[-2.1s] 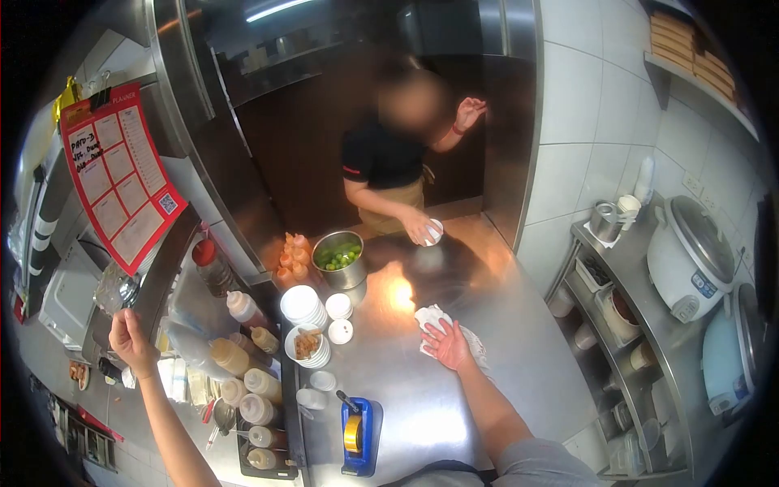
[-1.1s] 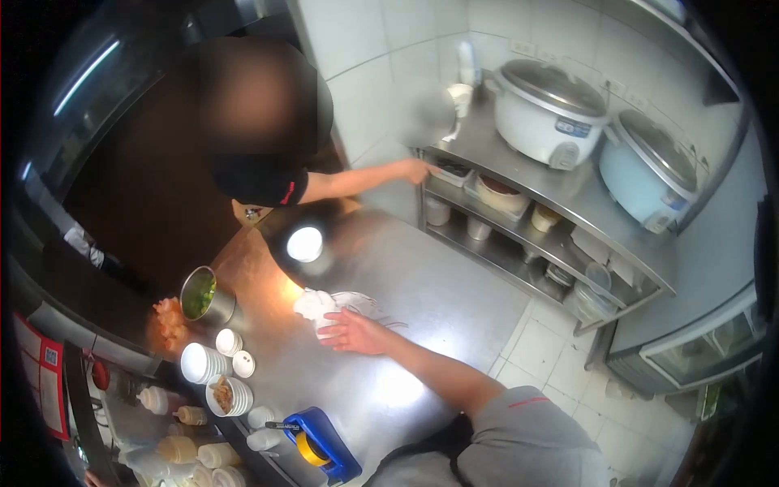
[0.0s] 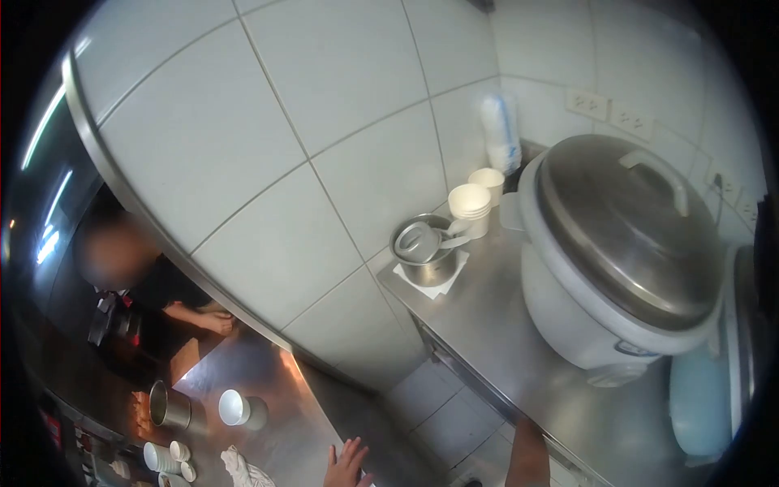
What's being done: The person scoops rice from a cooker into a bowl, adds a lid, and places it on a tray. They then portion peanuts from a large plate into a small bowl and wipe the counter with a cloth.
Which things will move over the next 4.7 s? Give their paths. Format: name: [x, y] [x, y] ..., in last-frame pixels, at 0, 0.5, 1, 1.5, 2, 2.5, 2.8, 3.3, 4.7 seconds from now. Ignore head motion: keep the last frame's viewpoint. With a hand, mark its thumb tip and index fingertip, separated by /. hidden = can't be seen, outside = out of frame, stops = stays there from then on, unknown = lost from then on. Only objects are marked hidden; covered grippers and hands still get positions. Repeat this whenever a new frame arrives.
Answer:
large white plate of peanuts: [491, 397] [491, 396] [491, 395] [458, 460] outside [268, 485] [263, 480] [274, 474] [278, 465]
left hand: [373, 473]/[366, 450] [372, 468]/[370, 453] [369, 474]/[369, 457] [350, 477]/[341, 458] outside outside outside stops
right hand: [506, 366]/[496, 362] [493, 374]/[488, 367] [513, 420]/[515, 401] outside/[495, 470] outside outside [294, 478]/[291, 477] [298, 465]/[298, 462] [299, 459]/[301, 451]

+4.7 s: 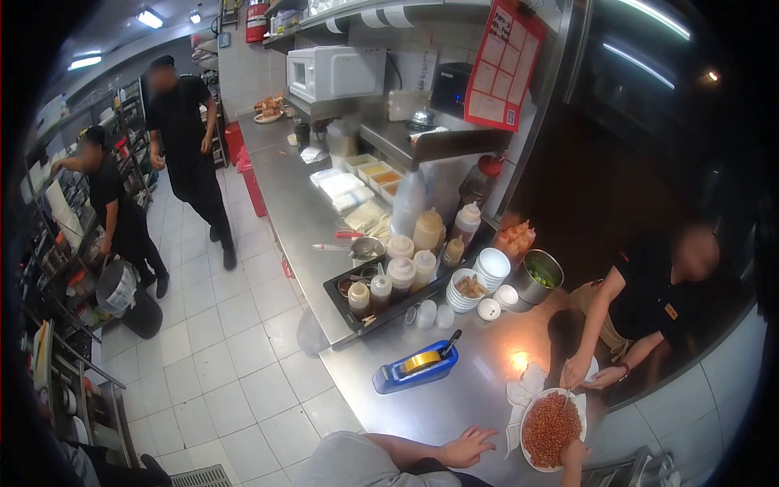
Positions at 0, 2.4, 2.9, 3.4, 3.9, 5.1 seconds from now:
left hand: [476, 455]/[493, 447] [548, 459]/[550, 476] outside [555, 475]/outside [500, 437]/[512, 434] [499, 464]/[507, 454]
right hand: [565, 448]/[570, 446] [542, 478]/[565, 471] outside/[521, 473] outside/[541, 481] outside outside

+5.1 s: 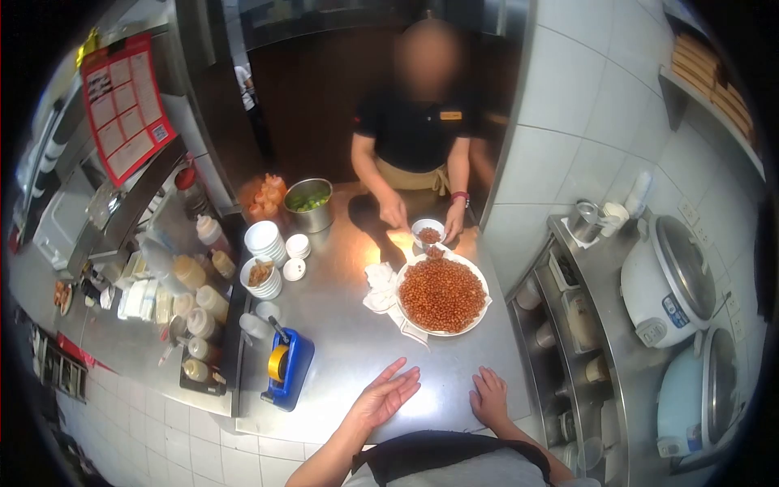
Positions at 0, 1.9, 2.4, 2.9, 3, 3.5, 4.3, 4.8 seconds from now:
large white plate of peanuts: [442, 295] [442, 295] [442, 295] [442, 295] [442, 295] [442, 295] [442, 295] [452, 311]
white rectangular tub of fried garlic: hidden hidden hidden [112, 321] [117, 326] [289, 262] [337, 255] [337, 255]
left hand: [402, 379]/[405, 362] [149, 288]/[153, 295] [128, 292]/[130, 301] [97, 333]/[99, 338] [100, 331]/[101, 338] [261, 264]/[262, 275] [342, 300]/[339, 297] [392, 355]/[404, 341]
right hand: [473, 396]/[477, 379] [414, 393]/[434, 390] [422, 399]/[440, 389] [452, 384]/[458, 374] [452, 383]/[458, 373] [454, 383]/[455, 375] [464, 375]/[465, 365] [459, 346]/[468, 330]

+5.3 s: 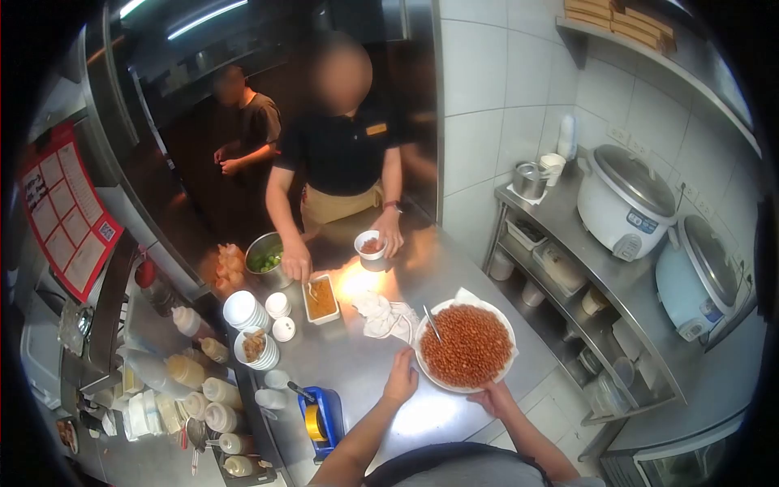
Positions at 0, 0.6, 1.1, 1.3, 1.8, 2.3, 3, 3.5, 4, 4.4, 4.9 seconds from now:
white cleaning cloth: [388, 318] [388, 320] [396, 320] [426, 318] [437, 288] [439, 283] [439, 287] [520, 333] [647, 304] [628, 289] [586, 259]
large white plate of peanuts: [465, 346] [481, 367] [530, 313] [536, 293] [539, 276] [560, 268] hidden hidden hidden hidden hidden
left hand: [411, 370]/[412, 349] [414, 371]/[417, 352] [412, 301]/[394, 289] [445, 302]/[432, 286] [455, 271]/[449, 254] [452, 270]/[448, 253] [452, 269]/[450, 254] [529, 342]/[522, 320] [549, 315]/[545, 300] [575, 296]/[576, 282] [456, 246]/[449, 238]
right hand: [480, 383]/[481, 367] [495, 410]/[498, 387] [556, 342]/[548, 326] [561, 319]/[554, 308] [551, 297]/[547, 293] [562, 283]/[564, 278] [523, 299]/[520, 300] [531, 329]/[531, 317] [655, 296]/[664, 290] [620, 285]/[628, 275] [579, 256]/[583, 241]

